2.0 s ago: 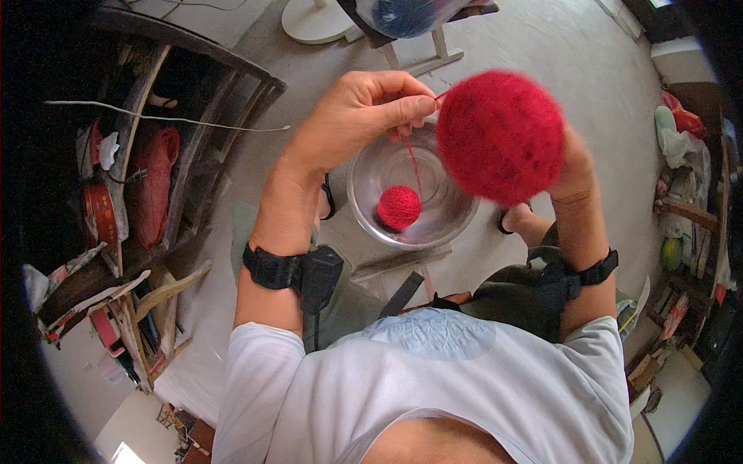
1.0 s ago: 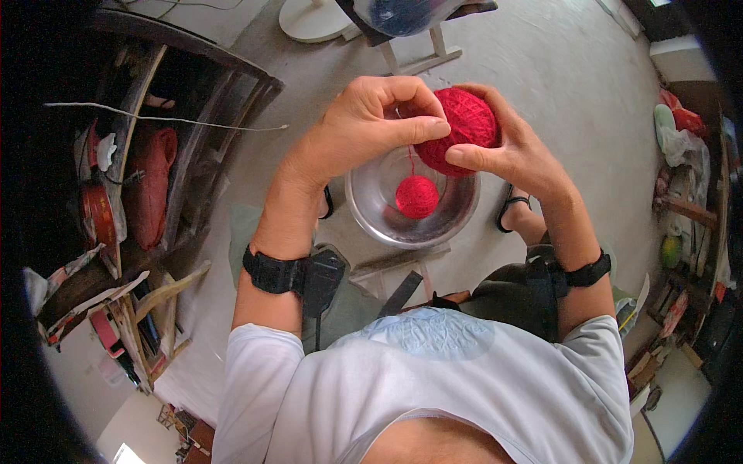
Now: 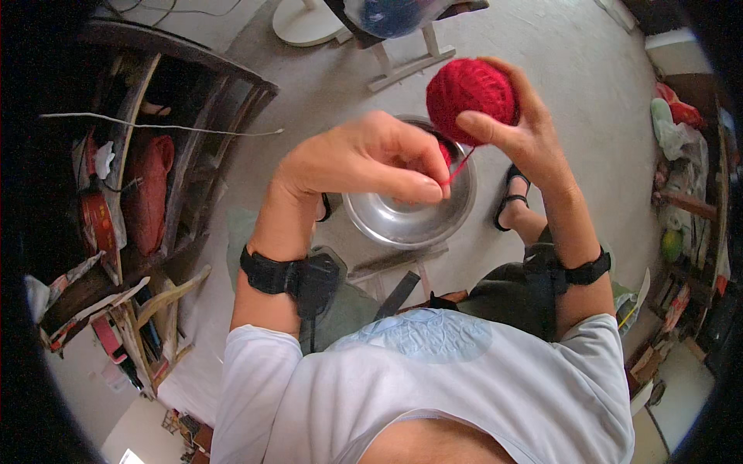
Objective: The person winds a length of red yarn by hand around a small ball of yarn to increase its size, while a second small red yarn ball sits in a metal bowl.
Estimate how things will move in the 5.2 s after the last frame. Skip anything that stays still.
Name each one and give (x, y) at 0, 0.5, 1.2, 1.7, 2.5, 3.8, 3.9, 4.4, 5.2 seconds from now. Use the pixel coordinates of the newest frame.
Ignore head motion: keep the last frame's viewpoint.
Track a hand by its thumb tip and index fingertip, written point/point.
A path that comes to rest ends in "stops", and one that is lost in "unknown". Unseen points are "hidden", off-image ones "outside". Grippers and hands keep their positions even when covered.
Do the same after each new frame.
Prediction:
large red yarn ball: (470, 101) (466, 153) (453, 141) (517, 80) (454, 164) (486, 129) (504, 89) (464, 116) (493, 77)
small red yarn ball: (441, 155) (430, 157) (412, 158) stops
left hand: (433, 194)/(439, 188) (417, 107)/(425, 107) (427, 140)/(432, 138) (427, 125)/(434, 131) (419, 116)/(425, 114) (423, 113)/(431, 114) (428, 121)/(437, 123) (431, 173)/(439, 167) (452, 176)/(455, 178)
right hand: (464, 121)/(482, 67) (512, 144)/(456, 99) (459, 140)/(451, 103) (588, 102)/(515, 52) (488, 142)/(440, 118) (545, 106)/(479, 87) (575, 91)/(509, 60) (460, 123)/(472, 80) (522, 77)/(505, 52)

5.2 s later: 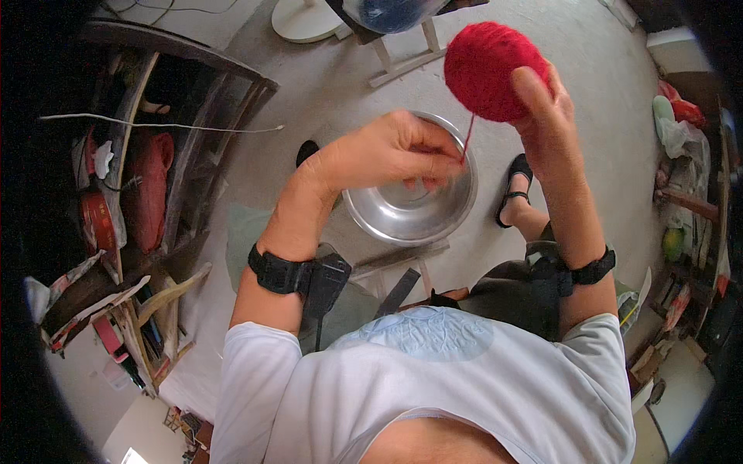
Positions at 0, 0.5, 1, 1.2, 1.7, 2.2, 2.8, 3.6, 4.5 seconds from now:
large red yarn ball: (495, 72) (453, 153) (513, 58) (482, 87) (441, 136) (505, 65) (446, 155) (474, 100) (516, 70)
left hand: (454, 173)/(456, 174) (420, 114)/(425, 112) (447, 156)/(450, 161) (442, 195)/(450, 190) (424, 110)/(430, 106) (438, 128)/(445, 131) (421, 125)/(426, 119) (438, 174)/(442, 171) (429, 112)/(435, 111)
right hand: (525, 71)/(507, 46) (482, 141)/(444, 104) (556, 62)/(520, 32) (480, 95)/(499, 54) (456, 149)/(441, 99) (564, 78)/(505, 41) (469, 163)/(442, 108) (467, 118)/(488, 63) (583, 88)/(514, 44)

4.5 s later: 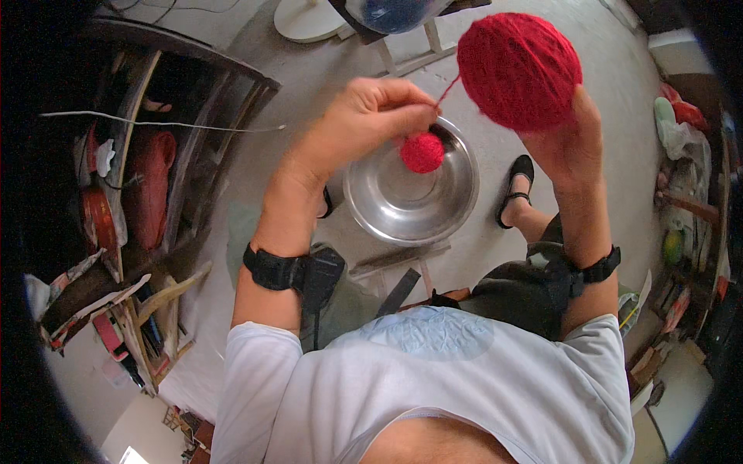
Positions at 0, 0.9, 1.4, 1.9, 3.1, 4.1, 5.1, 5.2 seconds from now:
large red yarn ball: (519, 72) (500, 111) (473, 107) (492, 145) (442, 168) (482, 164) (470, 113) (455, 154)
left hand: (432, 112)/(439, 112) (426, 108)/(433, 107) (440, 169)/(446, 160) (427, 111)/(435, 108) (440, 110)/(442, 103) (438, 89)/(453, 80) (431, 135)/(440, 137) (433, 117)/(438, 116)
right hand: (585, 90)/(517, 46) (556, 124)/(487, 70) (475, 117)/(486, 68) (530, 144)/(472, 93) (457, 158)/(430, 130) (539, 174)/(468, 101) (475, 115)/(485, 75) (475, 147)/(447, 114)

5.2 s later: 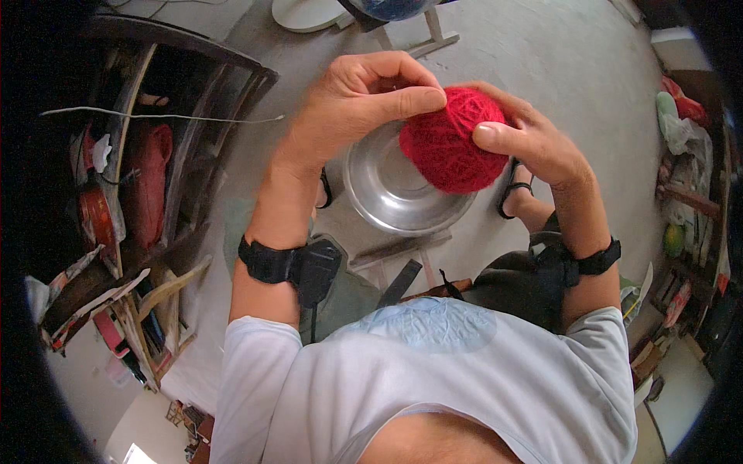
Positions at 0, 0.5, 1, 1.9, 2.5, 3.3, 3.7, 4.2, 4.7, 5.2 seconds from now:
large red yarn ball: (457, 139) (509, 73) (515, 54) (526, 45) (457, 145) (539, 44) (463, 125) (511, 63) (516, 58) (455, 121)
small red yarn ball: (413, 140) (413, 140) (443, 138) (419, 195) (381, 187) (421, 196) (439, 171) (439, 159) (434, 138) (388, 140)
left hand: (434, 101)/(439, 99) (434, 84)/(443, 87) (448, 181)/(454, 182) (438, 120)/(446, 123) (434, 125)/(437, 121) (449, 158)/(450, 161) (430, 107)/(432, 108) (437, 102)/(443, 104) (458, 183)/(463, 183) (428, 90)/(430, 86)
right hand: (478, 131)/(449, 99) (573, 79)/(499, 48) (546, 51)/(531, 30) (589, 58)/(535, 21) (462, 147)/(449, 101) (581, 49)/(549, 24) (474, 115)/(460, 81) (577, 63)/(513, 29) (530, 54)/(531, 35) (470, 100)/(451, 84)

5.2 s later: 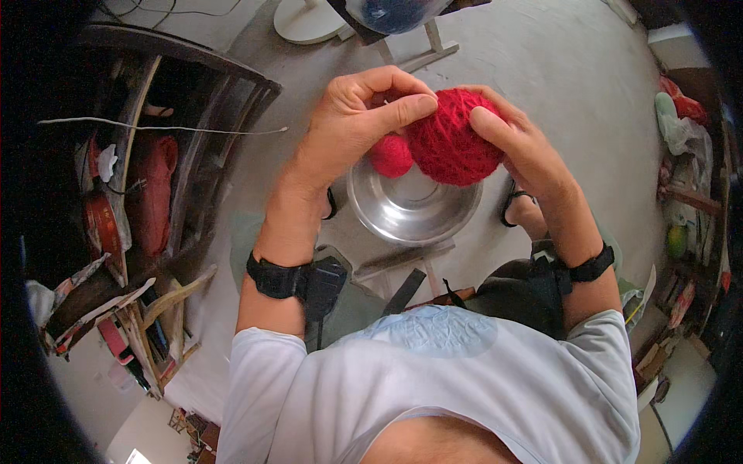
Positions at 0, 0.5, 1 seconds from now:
large red yarn ball: (456, 136) (520, 106) (496, 84)
left hand: (430, 107)/(432, 102) (424, 93)/(429, 93) (449, 187)/(453, 187)
right hand: (471, 116)/(452, 98) (579, 121)/(502, 68) (492, 96)/(506, 55)

